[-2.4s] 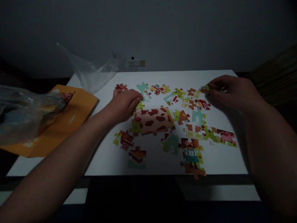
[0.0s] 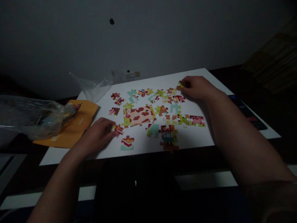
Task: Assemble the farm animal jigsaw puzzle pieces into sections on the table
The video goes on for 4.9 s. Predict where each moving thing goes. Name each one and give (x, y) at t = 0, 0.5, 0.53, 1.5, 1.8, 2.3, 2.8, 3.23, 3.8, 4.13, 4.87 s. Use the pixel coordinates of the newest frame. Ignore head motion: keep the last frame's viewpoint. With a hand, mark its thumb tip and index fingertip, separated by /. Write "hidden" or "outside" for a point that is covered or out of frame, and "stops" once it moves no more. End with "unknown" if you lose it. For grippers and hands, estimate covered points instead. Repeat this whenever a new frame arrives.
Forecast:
red barn door puzzle piece: (118, 130) (117, 130) (116, 130) (115, 131) (113, 130) (126, 118) (162, 115) (164, 115) (163, 121) stops
left hand: (118, 131)/(116, 126) (120, 133)/(115, 124) (119, 133)/(115, 125) (117, 134)/(116, 126) (118, 134)/(112, 124) (131, 124)/(128, 114) (168, 120)/(170, 119) (167, 118)/(169, 118) (166, 123)/(169, 120) (165, 112)/(167, 114) unknown

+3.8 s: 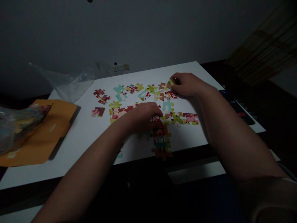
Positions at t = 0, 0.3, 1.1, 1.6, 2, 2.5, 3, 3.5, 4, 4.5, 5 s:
green and brown puzzle piece: (171, 82) (172, 83) (170, 84) (170, 84) (170, 85) (171, 85) (173, 88) stops
red barn door puzzle piece: (155, 120) (155, 119) (155, 119) (156, 120) (158, 119) (154, 119) (156, 125) (159, 129) (164, 139) (108, 125) (97, 125)
farmer puzzle section: (161, 142) (161, 142) (161, 142) hidden hidden hidden hidden hidden (162, 155) (87, 145) (85, 143)
left hand: (158, 123)/(162, 119) (157, 112)/(160, 114) unknown
right hand: (171, 87)/(170, 85) (170, 88)/(171, 89) (171, 88)/(171, 86) (170, 88)/(172, 88) (169, 89)/(172, 89) (171, 88)/(173, 88) (175, 76)/(175, 70) (175, 150)/(156, 135) (177, 152)/(164, 148) (97, 137)/(84, 138) (93, 135)/(87, 138)

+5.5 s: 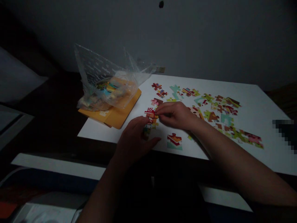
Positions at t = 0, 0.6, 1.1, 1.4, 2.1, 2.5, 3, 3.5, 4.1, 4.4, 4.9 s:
left hand: (155, 138)/(151, 121) (150, 142)/(152, 136) (153, 140)/(154, 133) (152, 140)/(154, 135) (163, 141)/(157, 122) (161, 129)/(153, 112) (165, 103)/(156, 95) (162, 96)/(158, 95) (163, 97)/(164, 90) (167, 93)/(166, 90) (161, 89)/(163, 85)
right hand: (160, 117)/(153, 118) (157, 122)/(154, 125) (152, 119)/(147, 120) (153, 121)/(147, 120) (159, 113)/(151, 112) (237, 67)/(225, 68) (225, 86)/(218, 84) (212, 93)/(206, 91) (203, 100)/(196, 100) (198, 106)/(191, 106) (198, 107)/(192, 107)

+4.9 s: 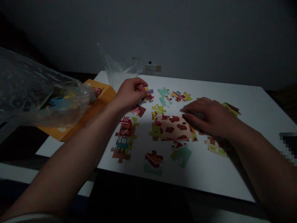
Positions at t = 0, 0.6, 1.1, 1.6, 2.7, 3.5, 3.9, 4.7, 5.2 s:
teal barn roof puzzle piece: (154, 162) (154, 162) (151, 164) (174, 120) (191, 101) (175, 108) (170, 108) stops
red puzzle piece with orange-framed window: (144, 89) (145, 90) (148, 90) (143, 85) (142, 90) (143, 90) (157, 86) (170, 90) (169, 90)
left hand: (145, 94)/(147, 89) (148, 94)/(147, 90) (149, 92)/(150, 89) (144, 87)/(144, 84) (133, 92)/(136, 88) (148, 95)/(141, 92) (158, 91)/(157, 80) (170, 97)/(164, 92) (170, 95)/(163, 91)
right hand: (186, 117)/(181, 116) (183, 128)/(180, 129) (155, 167)/(152, 165) (167, 125)/(166, 119) (185, 99)/(185, 97) (171, 108)/(172, 103) (168, 109)/(171, 102) stops

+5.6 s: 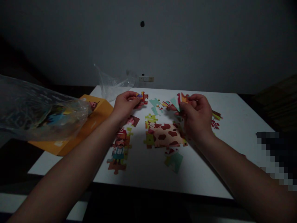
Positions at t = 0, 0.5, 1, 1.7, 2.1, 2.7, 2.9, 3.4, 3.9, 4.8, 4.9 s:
teal barn roof puzzle piece: (180, 101) (202, 95) (190, 97) (180, 103) (179, 104) (173, 111) (166, 121) (165, 121) (173, 119) (173, 114) (174, 113)
red puzzle piece with orange-framed window: (142, 97) (141, 106) (140, 107) (143, 110) (144, 108) (149, 107) (152, 107) (155, 114) (162, 114) (161, 110) (161, 108)
left hand: (142, 98)/(139, 97) (137, 103)/(136, 96) (144, 108)/(138, 106) (147, 113)/(144, 108) (149, 113)/(149, 104) (153, 113)/(148, 106) (156, 112)/(152, 111) (157, 112)/(155, 116) (168, 123)/(163, 120) (161, 105)/(163, 110) (150, 100)/(155, 103)
right hand: (178, 102)/(186, 97) (200, 95)/(208, 88) (188, 98)/(195, 91) (178, 104)/(182, 100) (176, 105)/(180, 101) (172, 113)/(171, 109) (163, 123)/(157, 121) (157, 122)/(154, 124) (168, 108)/(167, 109) (166, 110)/(165, 112) (166, 110)/(165, 112)

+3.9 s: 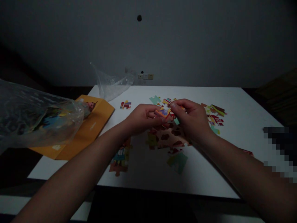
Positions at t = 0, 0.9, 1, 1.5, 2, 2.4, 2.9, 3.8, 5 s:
teal barn roof puzzle piece: (175, 117) (175, 111) (176, 111) (172, 112) (171, 113) (170, 115) (168, 124) stops
red puzzle piece with orange-framed window: (163, 112) (162, 108) (162, 106) (162, 107) (161, 109) (160, 111) (155, 120) stops
red puzzle piece with purple and yellow patch: (126, 105) (126, 105) (126, 105) (129, 107) (131, 110) (145, 108) (148, 108) (152, 108) (150, 112)
left hand: (170, 121)/(165, 119) (162, 102)/(164, 108) (150, 97)/(155, 100) (133, 109)/(130, 105) (133, 113)/(128, 112) (148, 101)/(147, 99) (149, 99)/(151, 95) (152, 98)/(152, 92) (157, 113)/(156, 104)
right hand: (169, 105)/(168, 107) (167, 108)/(166, 110) (168, 107)/(166, 110) (168, 108)/(167, 111) (166, 109)/(166, 113) (166, 112)/(165, 115) (163, 119)/(162, 122) stops

